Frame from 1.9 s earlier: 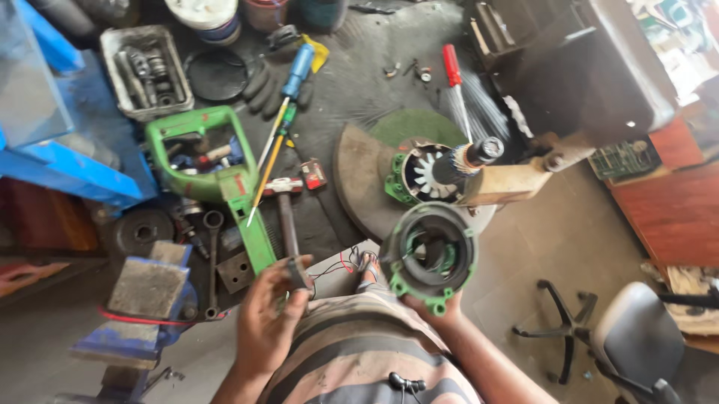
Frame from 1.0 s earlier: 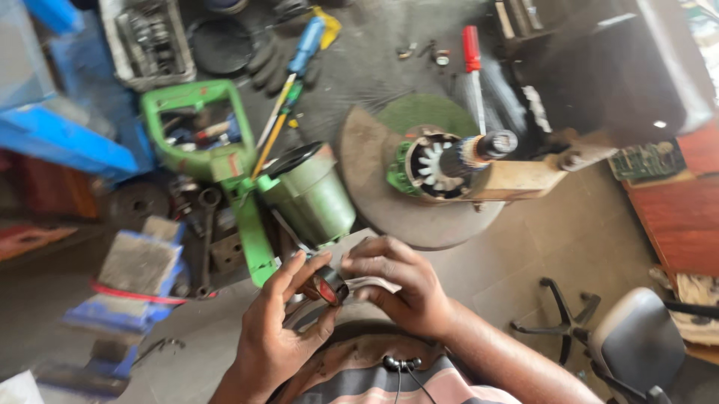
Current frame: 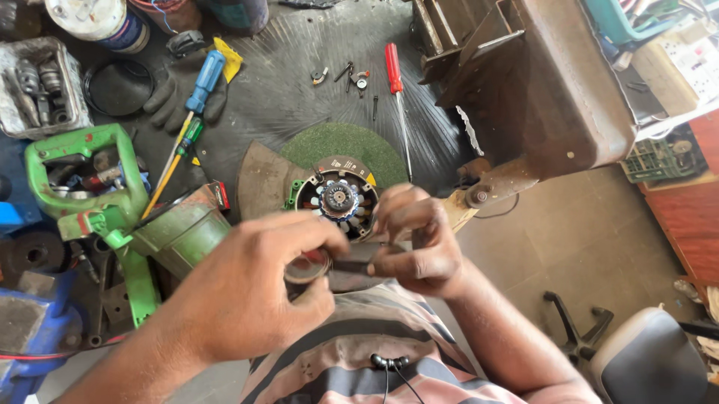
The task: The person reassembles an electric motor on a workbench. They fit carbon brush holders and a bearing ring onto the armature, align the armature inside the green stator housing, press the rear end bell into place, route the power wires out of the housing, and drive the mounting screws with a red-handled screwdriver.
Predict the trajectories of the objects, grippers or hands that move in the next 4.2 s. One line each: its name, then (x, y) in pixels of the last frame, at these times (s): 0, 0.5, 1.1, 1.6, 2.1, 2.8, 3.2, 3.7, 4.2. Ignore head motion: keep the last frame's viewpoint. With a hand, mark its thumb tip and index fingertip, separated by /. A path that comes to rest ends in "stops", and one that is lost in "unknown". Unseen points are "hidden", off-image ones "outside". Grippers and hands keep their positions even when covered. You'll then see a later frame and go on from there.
roll of black tape: (306, 266) (300, 174) (319, 194) (317, 197) (310, 178) (307, 203) (306, 212) (315, 194) (306, 193)
left hand: (327, 284)/(330, 250) (328, 172)/(325, 161) (341, 199)/(345, 177) (338, 211)/(338, 176) (321, 203)/(321, 153) (327, 223)/(304, 212) (329, 207)/(306, 207) (344, 196)/(316, 153) (324, 209)/(302, 202)
right hand: (360, 272)/(372, 272) (384, 170)/(390, 157) (365, 195)/(363, 184) (352, 230)/(357, 190) (346, 209)/(352, 151) (338, 200)/(332, 164) (337, 202)/(345, 173) (352, 196)/(354, 177) (341, 205)/(329, 168)

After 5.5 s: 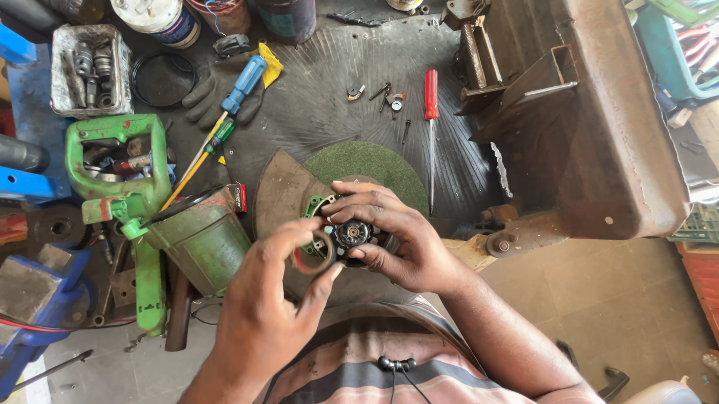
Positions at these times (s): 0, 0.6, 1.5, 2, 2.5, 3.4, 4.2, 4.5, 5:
roll of black tape: (313, 251) (318, 252) (315, 298) (325, 251) (303, 252) (299, 231) (304, 263) (306, 240) (296, 253)
motor armature with fan: (353, 230) (352, 231) (346, 225) (343, 215) (339, 228) stops
left hand: (334, 269)/(305, 228) (357, 266)/(308, 213) (337, 298)/(310, 246) (344, 259)/(325, 209) (328, 267)/(289, 210) (331, 253)/(298, 190) (319, 281)/(310, 230) (330, 255)/(319, 208) (324, 267)/(289, 199)
right hand: (350, 259)/(334, 217) (367, 253)/(358, 214) (355, 250)/(343, 213) (354, 241)/(365, 216) (340, 255)/(327, 215) (343, 254)/(324, 203) (329, 257)/(339, 218) (349, 241)/(351, 219) (337, 251)/(323, 214)

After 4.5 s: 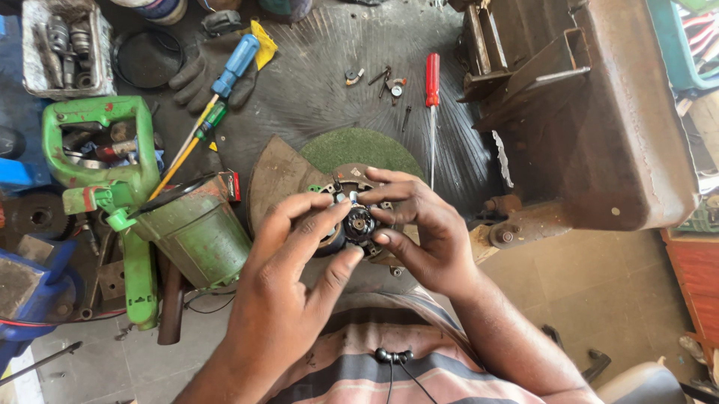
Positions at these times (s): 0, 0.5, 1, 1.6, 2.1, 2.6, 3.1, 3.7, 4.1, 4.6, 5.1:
roll of black tape: (329, 239) (319, 252) (323, 232) (318, 224) (331, 285) (293, 291) (306, 263) (295, 258) (288, 255) (278, 251) (278, 251)
motor armature with fan: (358, 221) (358, 226) (358, 216) (351, 224) (353, 235) (351, 234) (342, 234) (309, 214) (298, 194) (297, 210) (298, 198)
left hand: (355, 254)/(343, 205) (347, 267)/(313, 196) (355, 258)/(325, 177) (340, 244)/(309, 172) (336, 284)/(322, 256) (310, 293)/(301, 281) (314, 288)/(301, 276) (297, 239)/(293, 205) (290, 217)/(286, 197) (281, 217)/(298, 171) (281, 209)/(297, 175)
right hand: (370, 238)/(373, 216) (360, 249)/(345, 211) (363, 249)/(373, 212) (352, 250)/(325, 192) (358, 255)/(337, 221) (349, 267)/(345, 224) (336, 265)/(334, 234) (320, 238)/(329, 203) (308, 226)/(317, 200) (304, 239)/(348, 169) (306, 230)/(338, 174)

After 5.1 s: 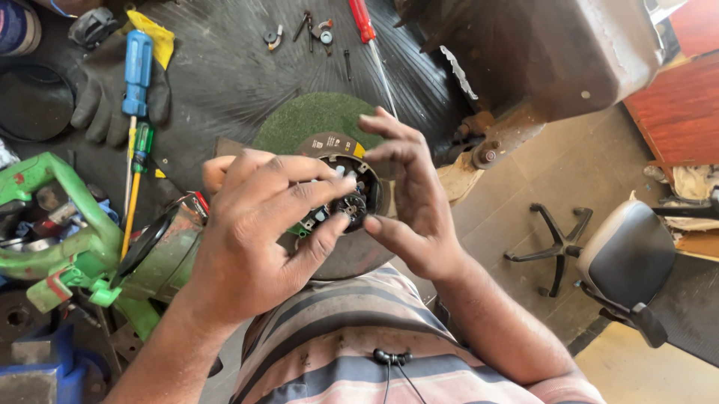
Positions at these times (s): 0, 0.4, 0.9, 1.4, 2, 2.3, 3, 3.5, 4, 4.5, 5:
motor armature with fan: (349, 204) (344, 195) (342, 196) (336, 194) (341, 204) (337, 191) (332, 189) (351, 186) (375, 201) (406, 210) (424, 210)
left hand: (342, 222)/(347, 185) (362, 221)/(342, 177) (342, 245)/(321, 198) (329, 222)/(347, 206) (333, 209)/(330, 219) (325, 218)/(329, 220) (333, 205)/(330, 180) (359, 222)/(347, 150) (383, 289)/(345, 202) (397, 241)/(406, 218) (435, 226)/(439, 206)
right hand: (365, 228)/(373, 165) (346, 225)/(345, 174) (336, 225)/(346, 177) (355, 232)/(363, 201) (353, 217)/(356, 204) (350, 225)/(345, 216) (352, 204)/(357, 181) (380, 203)/(366, 157) (392, 235)/(377, 160) (404, 240)/(394, 169) (413, 241)/(402, 172)

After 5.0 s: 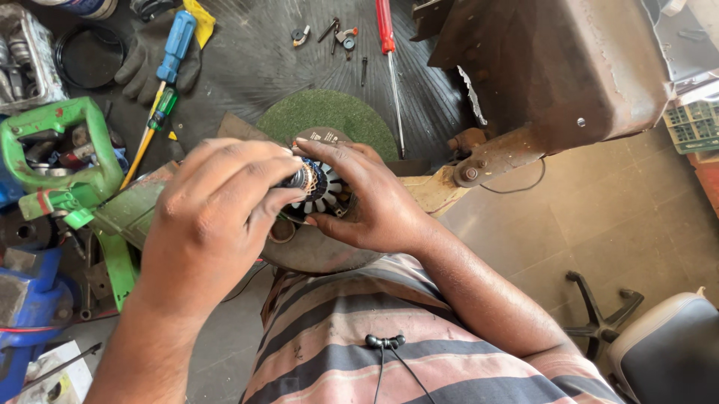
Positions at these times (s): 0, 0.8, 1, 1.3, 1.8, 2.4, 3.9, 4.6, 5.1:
motor armature with fan: (308, 180) (286, 175) (281, 183) (277, 180) (258, 176) (272, 165) (293, 175) (286, 177) (287, 179)
left hand: (297, 191)/(292, 163) (248, 166)/(241, 153) (267, 172)/(262, 167) (266, 167)/(256, 175) (228, 177)/(213, 154) (237, 183)/(241, 171) (279, 183)/(291, 152) (288, 188)/(282, 156) (217, 193)/(212, 206)
right hand: (317, 224)/(302, 139) (317, 163)/(315, 143) (284, 169)/(281, 144) (277, 166)/(288, 159) (286, 157)/(281, 130) (272, 176)/(262, 164) (334, 181)/(333, 158) (334, 186)/(334, 166) (341, 170)/(342, 157)

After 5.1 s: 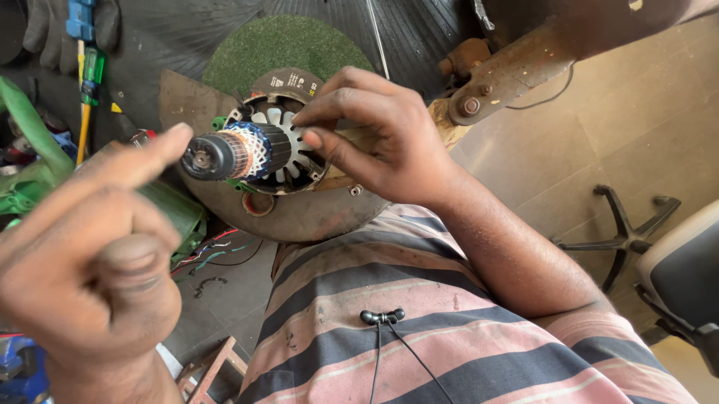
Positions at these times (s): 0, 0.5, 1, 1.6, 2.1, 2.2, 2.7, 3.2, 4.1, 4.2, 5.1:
green motor housing: (180, 219) (180, 219) (154, 205) (157, 200) (169, 263) (216, 284) (249, 313) (269, 294) (269, 280) (246, 293) (247, 291)
motor armature with fan: (249, 151) (266, 140) stops
left hand: (109, 217)/(131, 222) (102, 225)/outside (124, 225)/(3, 253) (115, 191)/outside (4, 357)/outside outside outside outside outside outside outside/(45, 332)
right hand: (307, 138)/(305, 119) (313, 115)/(309, 94) (292, 116)/(334, 123) (260, 103)/(286, 103) (185, 263)/(178, 273) (210, 256)/(185, 271) (160, 351)/(168, 332) outside/(90, 333) outside/(174, 278) outside/(154, 289) outside/(132, 296)

